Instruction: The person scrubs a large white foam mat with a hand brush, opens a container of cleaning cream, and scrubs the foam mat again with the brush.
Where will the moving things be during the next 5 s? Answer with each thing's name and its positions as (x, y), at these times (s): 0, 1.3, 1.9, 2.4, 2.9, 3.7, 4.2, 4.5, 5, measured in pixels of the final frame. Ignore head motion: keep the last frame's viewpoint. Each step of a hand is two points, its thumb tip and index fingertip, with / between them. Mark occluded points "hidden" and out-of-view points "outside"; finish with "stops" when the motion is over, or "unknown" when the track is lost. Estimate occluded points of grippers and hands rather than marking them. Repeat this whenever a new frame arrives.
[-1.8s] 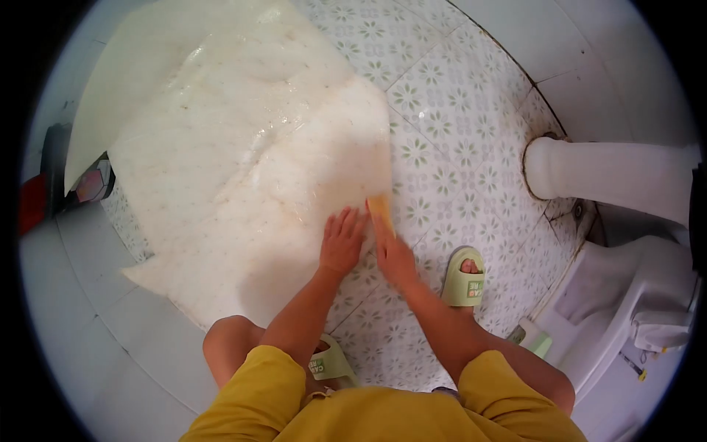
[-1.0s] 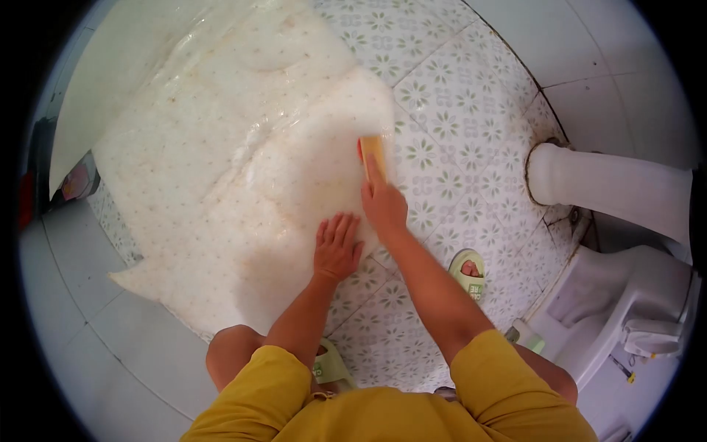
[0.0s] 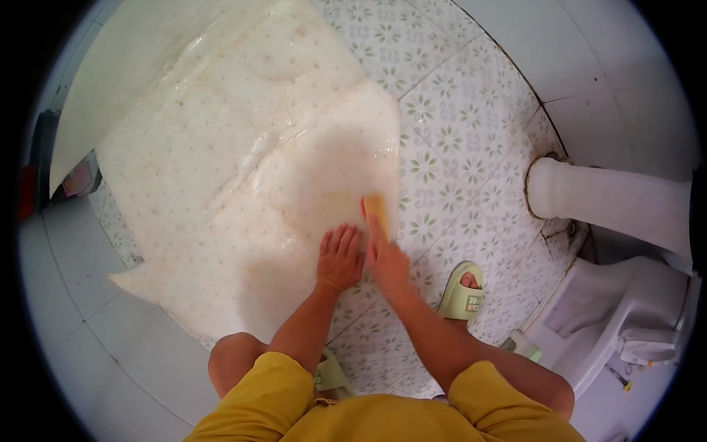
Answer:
wooden scrub brush with red bristles: (378, 221) (374, 186) (400, 194) (399, 222) (381, 128) (398, 130) (396, 99) (392, 122) (389, 91)
left hand: (361, 254)/(358, 231) (362, 254)/(359, 230) (363, 253)/(359, 229) (381, 236)/(356, 199) (387, 215)/(364, 178) (391, 202)/(381, 157) (385, 196)/(383, 148) (382, 198)/(381, 150) (381, 190)/(382, 150)
right hand: (370, 243)/(374, 216) (365, 206)/(372, 178) (399, 206)/(388, 169) (408, 240)/(389, 220) (384, 146)/(374, 121) (394, 142)/(391, 120) (389, 110)/(387, 88) (388, 136)/(382, 113) (381, 104)/(380, 82)

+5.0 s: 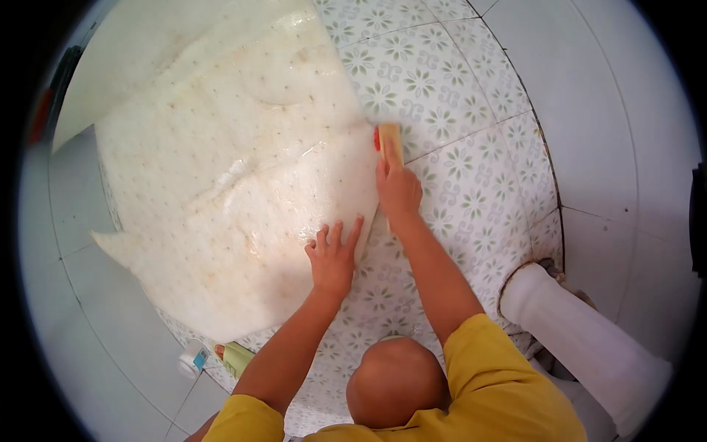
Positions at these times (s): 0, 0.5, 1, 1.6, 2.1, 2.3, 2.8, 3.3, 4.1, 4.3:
wooden scrub brush with red bristles: (392, 156) (378, 152) (368, 181) (377, 152) (378, 164) (374, 173) (370, 149) (382, 164) (363, 157) (358, 164)
left hand: (346, 256)/(359, 220) (350, 261)/(358, 221) (351, 262)/(357, 220) (351, 258)/(357, 227) (354, 264)/(358, 222) (352, 264)/(358, 223) (353, 265)/(349, 225) (358, 241)/(346, 194) (344, 225)/(333, 174) (342, 217)/(331, 168)
right hand: (378, 169)/(386, 142) (366, 167)/(375, 139) (361, 195)/(362, 170) (369, 168)/(373, 138) (370, 178)/(373, 153) (369, 186)/(372, 162) (360, 166)/(360, 140) (379, 183)/(377, 150) (353, 167)/(360, 137) (350, 183)/(353, 151)

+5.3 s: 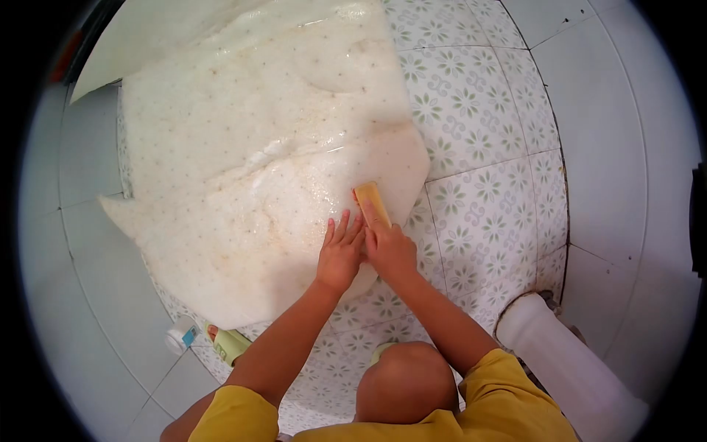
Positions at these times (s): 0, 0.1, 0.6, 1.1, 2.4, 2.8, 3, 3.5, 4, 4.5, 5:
wooden scrub brush with red bristles: (374, 210) (383, 179) (391, 150) (360, 188) (394, 176) (394, 198) (425, 145) (409, 194) (394, 198) (402, 197) (411, 181)
left hand: (363, 256)/(366, 222) (365, 257)/(367, 222) (364, 258)/(367, 223) (363, 255)/(365, 224) (367, 258)/(369, 221) (366, 259)/(369, 221) (368, 258)/(372, 220) (360, 265)/(368, 232) (359, 264)/(369, 233) (350, 283)/(361, 258) (356, 287)/(366, 263)
right hand: (372, 222)/(374, 196) (381, 195)/(381, 167) (381, 168)/(386, 141) (358, 205)/(361, 176) (388, 190)/(394, 165) (390, 201)/(400, 174) (410, 151)/(422, 128) (398, 205)/(411, 174) (390, 217)/(395, 187) (397, 215)/(400, 187) (407, 198)/(402, 163)

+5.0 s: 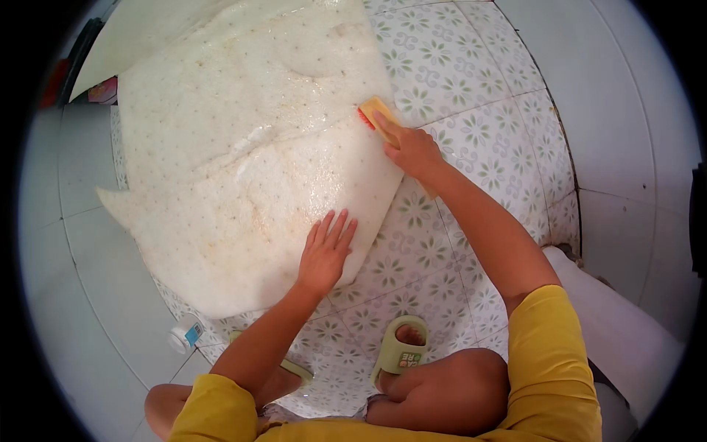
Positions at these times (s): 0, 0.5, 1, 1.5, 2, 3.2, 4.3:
wooden scrub brush with red bristles: (388, 128) (372, 151) (375, 150) (352, 193) (367, 143) (355, 208) (348, 228)
left hand: (347, 251)/(354, 220) (347, 257)/(354, 227) (338, 258)/(340, 240) (333, 258)/(340, 240) (333, 262)/(339, 242) (320, 269)/(327, 260) (320, 267)/(326, 261)
right hand: (387, 146)/(375, 112) (371, 166)/(367, 143) (369, 169)/(367, 146) (351, 210)/(348, 185) (367, 160)/(362, 130) (346, 221)/(356, 194) (346, 244)/(342, 219)

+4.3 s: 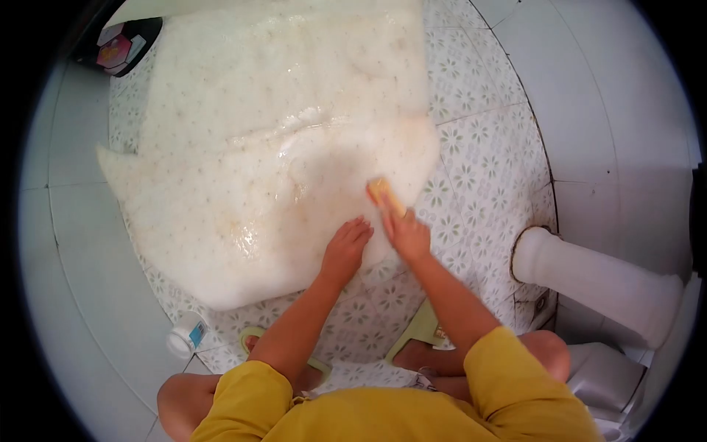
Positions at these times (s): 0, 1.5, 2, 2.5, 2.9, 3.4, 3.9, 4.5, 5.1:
wooden scrub brush with red bristles: (389, 202) (389, 152) (383, 172) (395, 175) (329, 189) (354, 169) (394, 158) (327, 181) (378, 159)
left hand: (363, 239)/(370, 232) (357, 242)/(356, 222) (354, 241)/(358, 222) (354, 240)/(358, 222) (341, 241)/(341, 222) (341, 241)/(344, 225) (343, 242)/(344, 226) (350, 257)/(344, 223) (352, 270)/(346, 224)
right hand: (385, 218)/(385, 194) (379, 165)/(382, 143) (377, 185)/(380, 159) (384, 174)/(393, 143) (331, 199)/(334, 173) (349, 185)/(359, 182) (379, 168)/(387, 149) (334, 187)/(338, 164) (367, 171)/(376, 148)

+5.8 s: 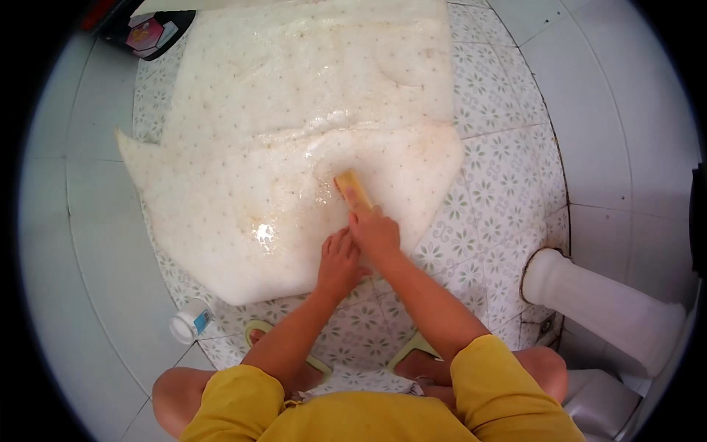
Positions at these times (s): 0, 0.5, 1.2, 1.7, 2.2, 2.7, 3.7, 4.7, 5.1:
wooden scrub brush with red bristles: (358, 197) (382, 181) (402, 178) (372, 193) (422, 185) (376, 206) (388, 176) (374, 173) (379, 166)
left hand: (366, 274)/(360, 234) (365, 278)/(361, 238) (355, 238)/(342, 196) (344, 235)/(337, 199) (345, 240)/(338, 202) (346, 239)/(331, 201) (339, 237)/(330, 203) (338, 238)/(329, 205) (340, 231)/(327, 196)
right hand: (352, 214)/(352, 188) (378, 197)/(381, 172) (393, 191)/(399, 160) (367, 210)/(369, 184) (412, 194)/(421, 171) (366, 221)/(374, 197) (382, 191)/(386, 169) (363, 190)/(370, 167) (368, 179)/(377, 154)

